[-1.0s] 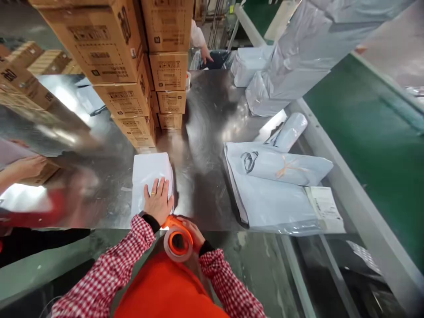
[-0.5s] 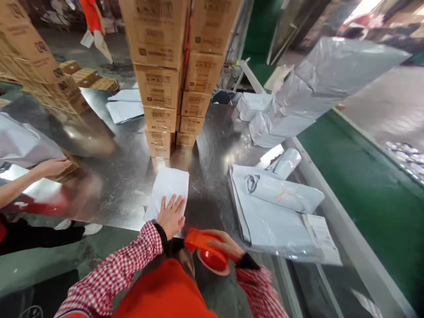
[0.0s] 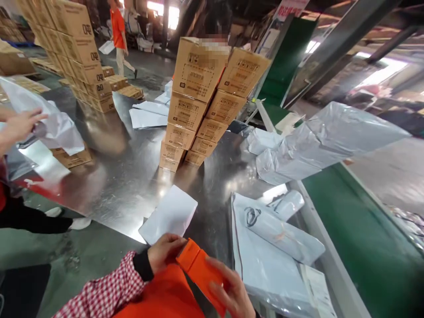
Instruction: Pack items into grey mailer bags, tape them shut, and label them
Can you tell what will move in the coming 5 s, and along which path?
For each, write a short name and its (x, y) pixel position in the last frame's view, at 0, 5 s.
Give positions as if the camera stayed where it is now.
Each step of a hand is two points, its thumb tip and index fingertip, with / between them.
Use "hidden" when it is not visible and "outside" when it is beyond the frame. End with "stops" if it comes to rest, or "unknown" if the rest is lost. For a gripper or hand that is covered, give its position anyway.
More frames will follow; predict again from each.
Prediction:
orange tape dispenser: (202, 272) (216, 212)
right hand: (209, 280)/(201, 262) (319, 305)/(320, 299)

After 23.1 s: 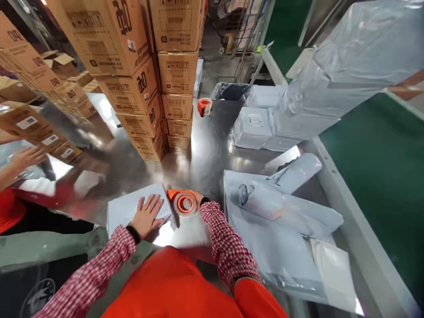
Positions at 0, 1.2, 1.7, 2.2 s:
orange tape dispenser: (183, 201) (167, 263) (153, 266) (153, 266)
grey mailer parcel: (138, 212) (146, 198) (148, 196) (120, 217)
left hand: (159, 218)/(158, 203) (157, 221)/(161, 204) (160, 224)/(165, 206) (135, 238)/(151, 244)
right hand: (186, 187)/(183, 193) (175, 242)/(169, 242) (152, 253)/(151, 252) (162, 273)/(160, 251)

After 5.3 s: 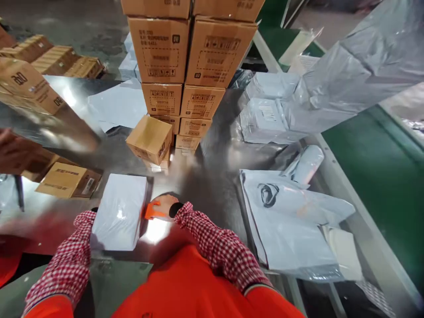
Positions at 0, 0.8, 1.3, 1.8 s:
orange tape dispenser: (159, 209) (215, 198) stops
grey mailer parcel: hidden (164, 213) (191, 214) (191, 214)
right hand: (156, 207)/(153, 204) (177, 223)/(176, 217) (343, 251)/(336, 240) (390, 264)/(377, 253)

